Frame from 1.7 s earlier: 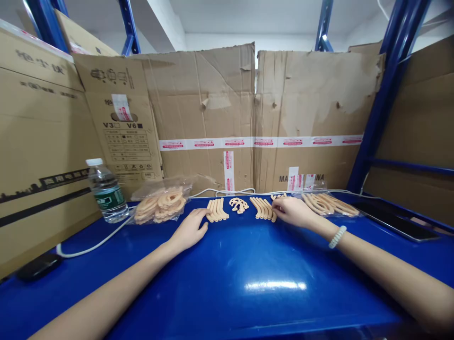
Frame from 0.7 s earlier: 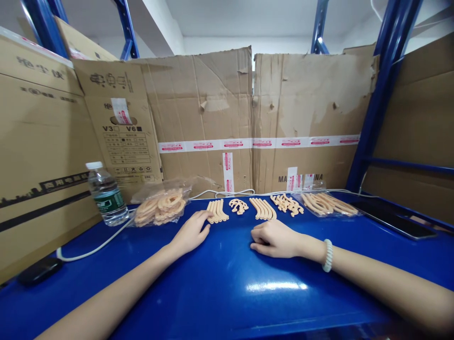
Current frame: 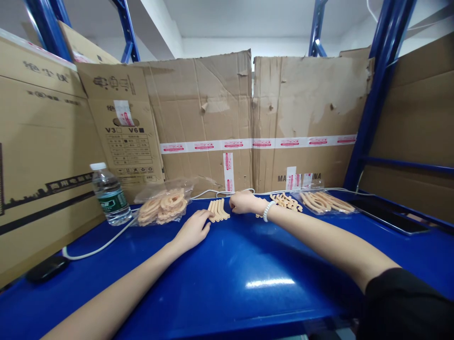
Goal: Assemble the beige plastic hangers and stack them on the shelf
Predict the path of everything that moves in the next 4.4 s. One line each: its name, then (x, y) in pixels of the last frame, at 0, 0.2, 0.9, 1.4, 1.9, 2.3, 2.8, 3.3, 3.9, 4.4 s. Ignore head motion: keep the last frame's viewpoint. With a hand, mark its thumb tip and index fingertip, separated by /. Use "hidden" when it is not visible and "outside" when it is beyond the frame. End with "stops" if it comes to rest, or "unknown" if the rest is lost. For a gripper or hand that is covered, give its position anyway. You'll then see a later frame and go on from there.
beige plastic hanger arm: (210, 210) (210, 212) (220, 206) (232, 213) (216, 228) (218, 236) (220, 244) (223, 229) stops
beige plastic hanger hook: hidden hidden (255, 211) (246, 216) (256, 211) (249, 217) (250, 221) (247, 221) (240, 219) (239, 219)
left hand: (208, 222)/(215, 218) (209, 222)/(214, 222) (221, 218)/(228, 216) (239, 239)/(233, 238) (240, 238)/(227, 234) (244, 243)/(231, 243) (246, 246)/(231, 252) (248, 245)/(238, 236) (247, 240)/(236, 231) (247, 241)/(236, 231)
right hand: (235, 210)/(233, 209) (237, 209)/(235, 210) (254, 204)/(255, 205) (249, 222)/(251, 222) (248, 228)/(251, 228) (246, 237)/(247, 237) (244, 242)/(250, 241) (241, 243)/(250, 242) (257, 215)/(252, 213) (262, 199)/(259, 201)

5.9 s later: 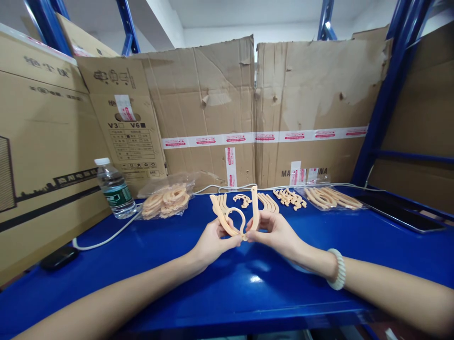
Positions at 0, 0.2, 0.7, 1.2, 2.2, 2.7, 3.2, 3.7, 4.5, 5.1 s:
beige plastic hanger arm: (223, 220) (224, 217) (220, 214) (232, 233) (229, 223) stops
beige plastic hanger hook: (238, 215) (239, 209) (243, 202) (249, 217) (248, 210) stops
beige plastic hanger arm: (255, 212) (259, 208) (262, 219) (269, 228) (268, 220) stops
left hand: (247, 240)/(232, 229) (245, 234)/(232, 222) (225, 216)/(220, 212) (219, 233)/(219, 233) (218, 222)/(221, 222) (213, 217)/(219, 218) (204, 215)/(219, 212) (203, 218)/(220, 209) (208, 217)/(221, 212) (208, 217)/(221, 214)
right hand: (245, 236)/(249, 229) (243, 232)/(250, 222) (276, 218)/(272, 218) (286, 225)/(281, 227) (285, 221)/(280, 222) (289, 222)/(284, 223) (289, 222)/(285, 223) (295, 214)/(284, 221) (291, 211)/(287, 215) (292, 211)/(288, 216)

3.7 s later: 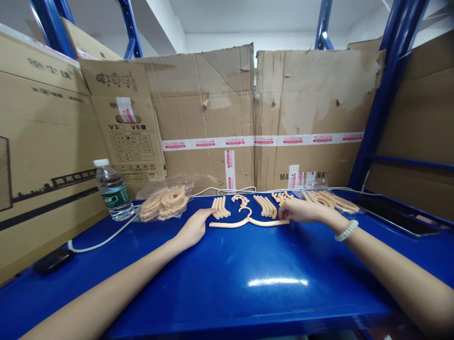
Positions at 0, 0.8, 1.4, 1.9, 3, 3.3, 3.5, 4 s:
beige plastic hanger arm: (214, 205) (214, 205) (214, 205) (210, 209) (225, 210) (219, 220) (220, 225) (220, 234)
beige plastic hanger hook: hidden hidden hidden hidden (255, 205) (248, 210) (256, 210) (249, 214)
left hand: (202, 221)/(219, 212) (206, 220)/(220, 215) (207, 220)/(220, 217) (210, 218)/(217, 220) (232, 225)/(222, 209) (238, 232)/(227, 225) (241, 234)/(228, 230) (242, 241)/(231, 236)
right hand: (293, 218)/(283, 225) (290, 215)/(286, 219) (290, 215)/(286, 220) (284, 209)/(281, 212) (256, 205)/(253, 203) (251, 216)/(252, 216) (248, 227)/(249, 216) (245, 235)/(248, 235)

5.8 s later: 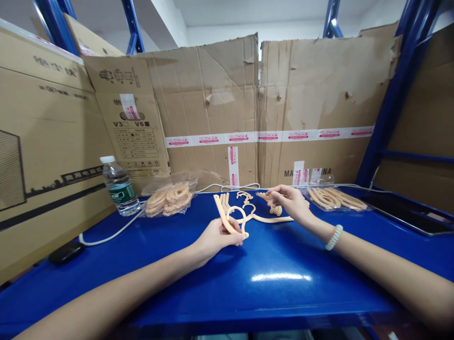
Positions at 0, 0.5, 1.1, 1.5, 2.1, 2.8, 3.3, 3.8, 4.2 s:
beige plastic hanger arm: (225, 220) (225, 220) (225, 219) (224, 216) (225, 222) (226, 218) (214, 208) (231, 225) (233, 226)
beige plastic hanger hook: (240, 213) (240, 214) (237, 221) (235, 217) (234, 223) (239, 214) (233, 196) (253, 208) (254, 212)
beige plastic hanger arm: (271, 199) (262, 194) (257, 211) (258, 211) (259, 211) (260, 215) (261, 212) (271, 225) (271, 226)
left hand: (249, 236)/(239, 232) (248, 240)/(238, 230) (248, 240)/(240, 232) (248, 235)/(239, 229) (249, 242)/(240, 233) (249, 240)/(240, 229) (225, 212)/(222, 209) (224, 224)/(221, 222) (225, 225)/(226, 223)
right hand: (270, 191)/(266, 196) (260, 214)/(261, 197) (249, 239)/(250, 227) (248, 237)/(249, 228) (249, 235)/(248, 226) (245, 239)/(251, 230) (271, 213)/(271, 210) (291, 225)/(288, 222) (288, 226)/(286, 221)

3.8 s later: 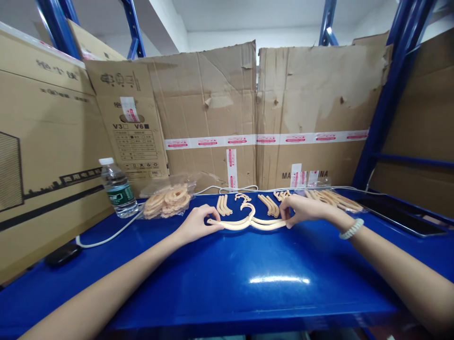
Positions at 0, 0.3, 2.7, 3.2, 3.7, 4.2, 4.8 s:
black smartphone: (401, 215) (401, 215) hidden (385, 189) hidden hidden (395, 212)
left hand: (222, 226)/(219, 224) (223, 227)/(224, 225) (226, 226)/(230, 223) (226, 225)/(229, 224) (227, 226)/(229, 224) (227, 226)/(229, 224) (225, 221)/(228, 218)

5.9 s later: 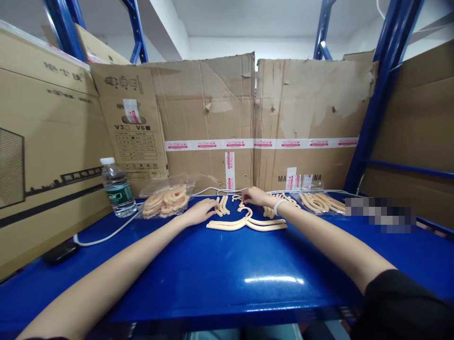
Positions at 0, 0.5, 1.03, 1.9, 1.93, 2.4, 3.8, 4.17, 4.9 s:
beige plastic hanger arm: (218, 209) (217, 209) (229, 202) (220, 215) (221, 215) (224, 220) (226, 222) (224, 218) (226, 214)
beige plastic hanger hook: (242, 197) (246, 188) (248, 191) (254, 201) (254, 201) (252, 204) (255, 210) (252, 208) (238, 210)
left hand: (217, 212)/(220, 212) (216, 209)/(220, 212) (232, 210)/(232, 207) (238, 220)/(230, 221) (238, 220)/(230, 221) (238, 223)/(231, 227) (242, 228)/(232, 231) (242, 226)/(231, 225) (248, 230)/(238, 225)
right hand: (241, 202)/(241, 199) (246, 185)/(246, 184) (248, 203)/(249, 197) (247, 216)/(247, 217) (247, 216)/(247, 218) (246, 219)/(248, 220) (248, 226)/(250, 225) (243, 225)/(249, 225) (262, 206)/(258, 207)

